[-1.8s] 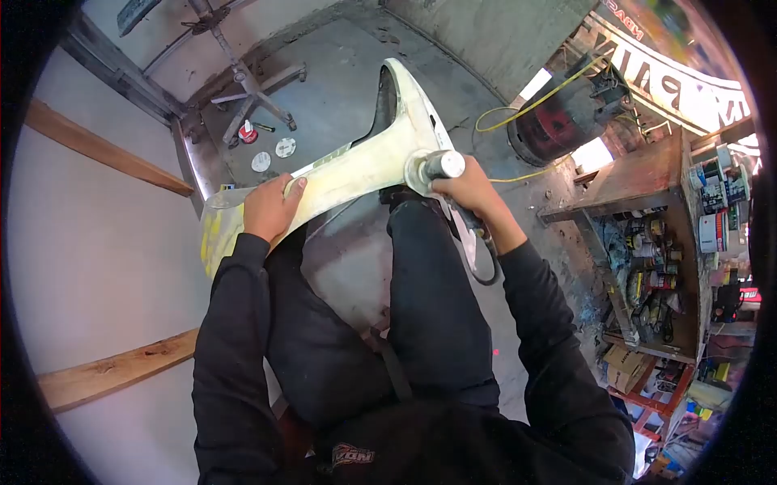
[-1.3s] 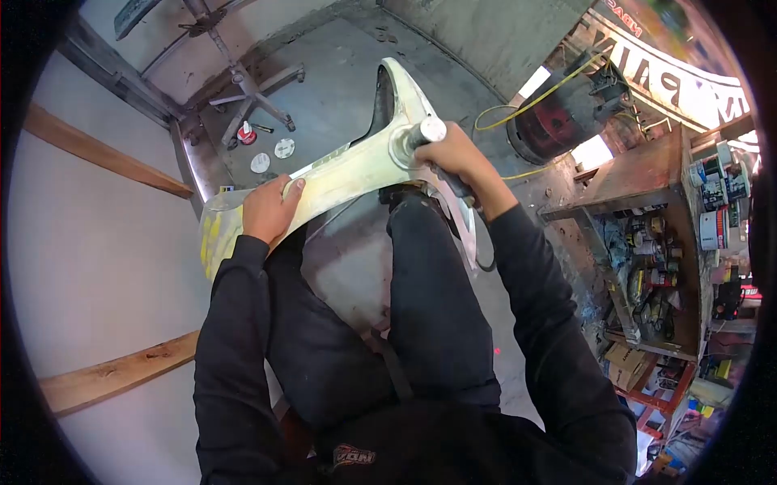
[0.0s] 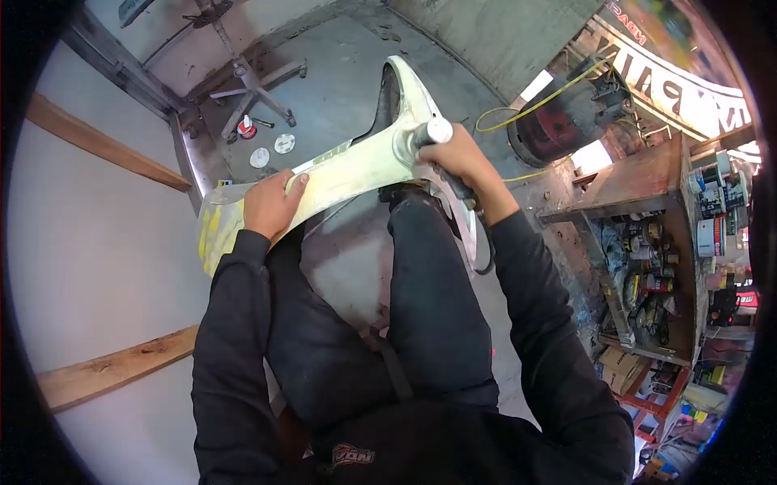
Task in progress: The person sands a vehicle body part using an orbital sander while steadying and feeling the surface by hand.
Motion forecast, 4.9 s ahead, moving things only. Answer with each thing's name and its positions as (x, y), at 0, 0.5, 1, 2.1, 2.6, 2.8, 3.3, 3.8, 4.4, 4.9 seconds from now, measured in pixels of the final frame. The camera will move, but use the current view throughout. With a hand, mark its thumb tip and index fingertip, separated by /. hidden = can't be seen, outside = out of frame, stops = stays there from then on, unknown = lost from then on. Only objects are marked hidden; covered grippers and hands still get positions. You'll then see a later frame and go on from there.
silver orbital sander: (424, 137) (411, 126) (434, 181) (425, 171) (414, 153) (403, 123) (399, 162) (401, 169) (403, 145) (422, 179)
right hand: (421, 155)/(422, 143) (408, 142)/(411, 133) (428, 196)/(429, 169) (423, 188)/(422, 161) (410, 169)/(413, 145) (398, 138)/(402, 130) (397, 180)/(398, 157) (398, 188)/(400, 160) (399, 161)/(404, 142) (421, 196)/(420, 169)

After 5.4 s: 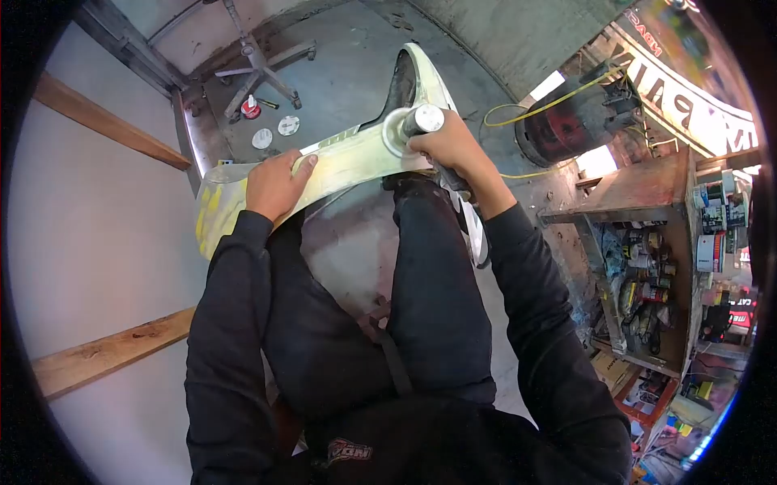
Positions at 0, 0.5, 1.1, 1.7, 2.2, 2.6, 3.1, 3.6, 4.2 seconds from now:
silver orbital sander: (413, 125) (433, 168) (414, 122) (435, 172) (421, 131) (431, 154) (424, 151) (423, 141) (422, 133)
right hand: (410, 145)/(413, 128) (429, 187)/(429, 159) (410, 142)/(415, 128) (432, 190)/(433, 162) (418, 149)/(420, 132) (429, 173)/(429, 152) (422, 170)/(422, 149) (418, 159)/(420, 138) (418, 149)/(421, 133)

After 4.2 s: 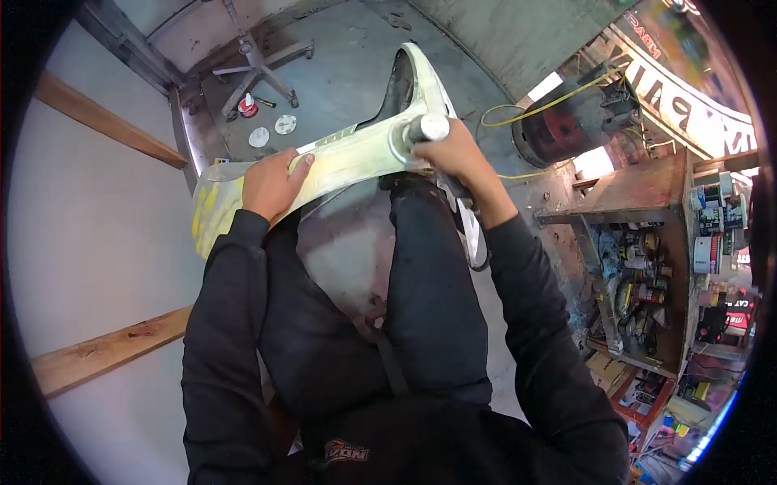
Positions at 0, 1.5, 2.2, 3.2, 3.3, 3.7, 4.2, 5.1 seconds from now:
silver orbital sander: (419, 132) (411, 112) (429, 151) (435, 160) (434, 151) (414, 111) (417, 168) (385, 150)
right hand: (415, 148)/(418, 132) (409, 130)/(412, 120) (423, 170)/(426, 148) (431, 179)/(432, 159) (430, 170)/(432, 151) (412, 130)/(416, 123) (411, 185)/(413, 157) (383, 168)/(385, 144)

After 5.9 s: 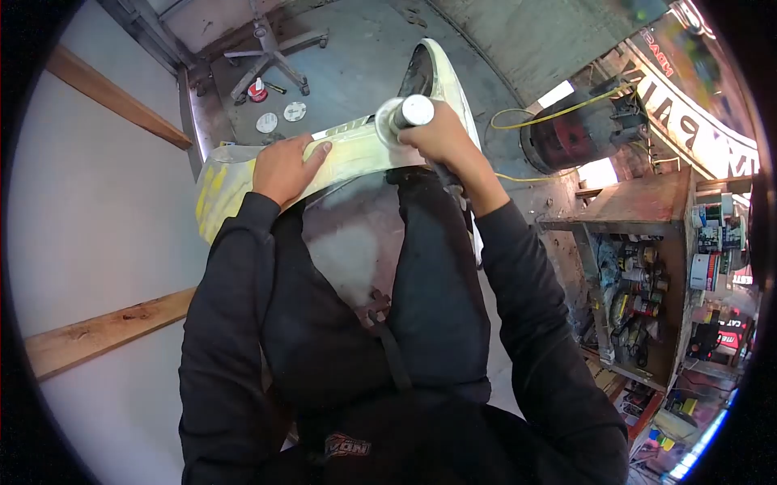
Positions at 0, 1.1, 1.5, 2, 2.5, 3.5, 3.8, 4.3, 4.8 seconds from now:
silver orbital sander: (404, 116) (412, 137) (412, 120) (416, 143) (409, 129) (428, 141) (410, 157) (407, 144) (435, 142)
right hand: (400, 135)/(406, 117) (408, 154)/(411, 131) (407, 137)/(412, 111) (407, 157)/(411, 128) (404, 147)/(407, 117) (417, 156)/(427, 127) (405, 176)/(408, 144) (399, 161)/(406, 130) (424, 158)/(431, 133)

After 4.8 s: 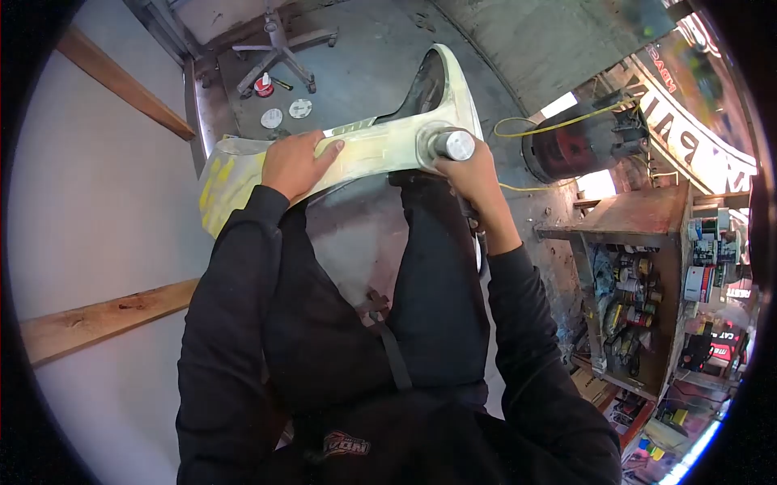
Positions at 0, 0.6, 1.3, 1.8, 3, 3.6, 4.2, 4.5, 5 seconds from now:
silver orbital sander: (446, 145) (407, 175) (405, 138) (422, 142) (408, 166) (409, 128) (402, 134) (389, 123) (403, 180)
right hand: (435, 160)/(442, 137) (400, 193)/(402, 162) (403, 157)/(407, 138) (418, 161)/(422, 137) (398, 183)/(402, 153) (405, 148)/(411, 133) (397, 154)/(403, 138) (388, 141)/(394, 129) (395, 199)/(399, 166)

